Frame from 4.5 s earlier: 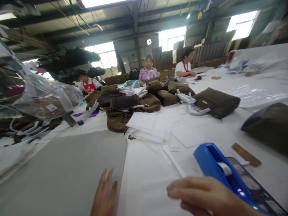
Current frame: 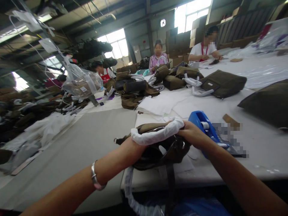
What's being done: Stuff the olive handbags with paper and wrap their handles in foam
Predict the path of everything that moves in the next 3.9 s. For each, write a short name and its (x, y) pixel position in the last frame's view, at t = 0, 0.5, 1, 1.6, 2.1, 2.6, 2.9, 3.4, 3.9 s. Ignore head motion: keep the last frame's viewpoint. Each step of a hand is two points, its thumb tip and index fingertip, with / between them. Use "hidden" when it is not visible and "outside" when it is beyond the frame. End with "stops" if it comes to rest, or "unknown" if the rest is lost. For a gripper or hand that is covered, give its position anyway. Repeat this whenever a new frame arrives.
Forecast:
olive handbag with wrapped handles: (160, 149) (157, 147) (157, 140) (159, 139) (159, 140) (160, 140) (160, 141) (158, 141) (158, 136)
coiled black shoulder strap: hidden hidden hidden hidden hidden hidden (125, 139) (105, 113) hidden
right hand: (168, 131)/(166, 126) (167, 127)/(166, 124) (167, 126)/(164, 122) (170, 126)/(167, 123) (170, 129)/(166, 125) (170, 131)/(166, 127) (170, 128)/(168, 125) (169, 128)/(167, 125) (169, 123)/(167, 123)

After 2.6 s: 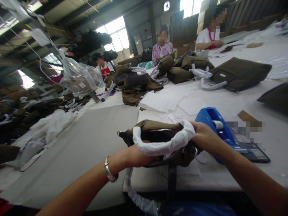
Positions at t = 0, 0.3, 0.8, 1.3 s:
coiled black shoulder strap: hidden (123, 146) (99, 113) hidden
left hand: (160, 157)/(168, 146) (119, 154)/(127, 153) (90, 124)/(94, 119) (138, 105)/(139, 105)
right hand: (177, 133)/(172, 128) (177, 131)/(173, 125) (175, 131)/(172, 126) (175, 125)/(173, 123)

